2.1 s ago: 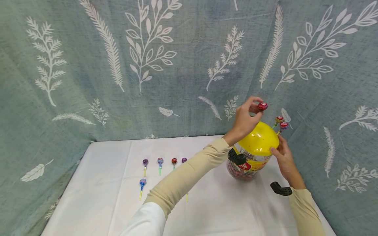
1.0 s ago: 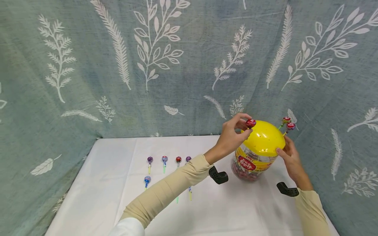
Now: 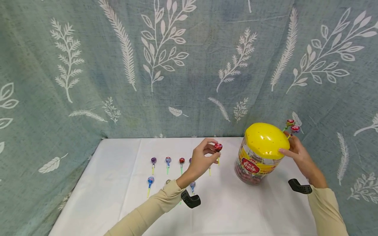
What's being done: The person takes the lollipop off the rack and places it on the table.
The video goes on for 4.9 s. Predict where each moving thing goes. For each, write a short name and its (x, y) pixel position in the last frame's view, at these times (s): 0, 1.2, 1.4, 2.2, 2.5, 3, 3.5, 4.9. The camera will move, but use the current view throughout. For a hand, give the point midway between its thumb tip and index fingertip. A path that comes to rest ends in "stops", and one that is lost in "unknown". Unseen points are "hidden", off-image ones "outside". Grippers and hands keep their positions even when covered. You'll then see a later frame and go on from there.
red lollipop: (219, 147) (207, 170) (207, 173) (203, 182) (204, 183) (204, 183) (207, 184) hidden
left hand: (212, 148) (202, 170) (201, 173) (198, 182) (197, 183) (198, 182) (199, 179) (238, 142)

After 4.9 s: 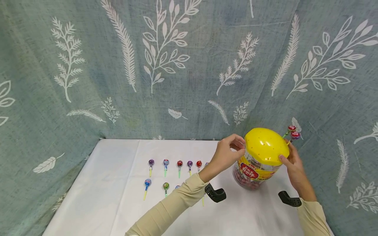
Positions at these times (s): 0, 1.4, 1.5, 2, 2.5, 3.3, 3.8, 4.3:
purple lollipop: (295, 136) (295, 136) (295, 136) (296, 136) (299, 131) (276, 128) (268, 132) (256, 137)
left hand: (237, 146) (285, 135) (287, 136) (290, 135) (292, 130) (270, 127) (262, 132) (250, 137)

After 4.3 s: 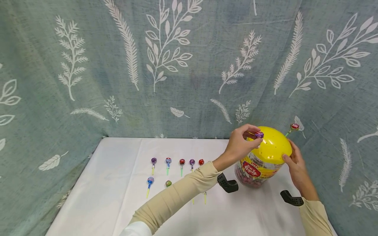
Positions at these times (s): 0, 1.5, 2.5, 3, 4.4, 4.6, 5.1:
purple lollipop: (259, 136) (227, 152) (216, 174) (215, 180) (212, 185) stops
left hand: (253, 135) (222, 151) (211, 174) (209, 180) (209, 177) (212, 171) (221, 154)

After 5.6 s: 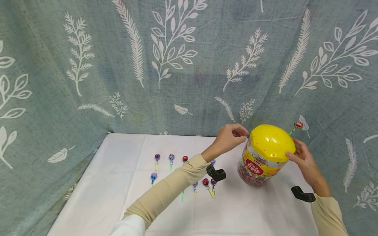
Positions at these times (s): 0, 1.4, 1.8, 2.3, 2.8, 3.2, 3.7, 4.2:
green and red lollipop: (298, 126) (298, 126) (298, 126) (299, 125) (299, 120) (297, 119) (286, 122) (274, 132)
left hand: (239, 135) (275, 116) (284, 116) (291, 126) (291, 120) (289, 120) (280, 123) (267, 134)

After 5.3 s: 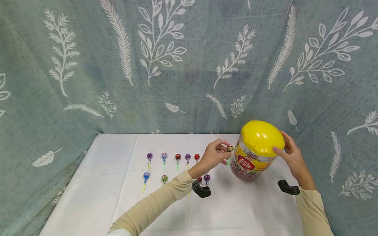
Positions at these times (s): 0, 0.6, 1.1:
green and red lollipop: (230, 149) (219, 155) (215, 159)
left hand: (224, 149) (214, 156) (209, 159)

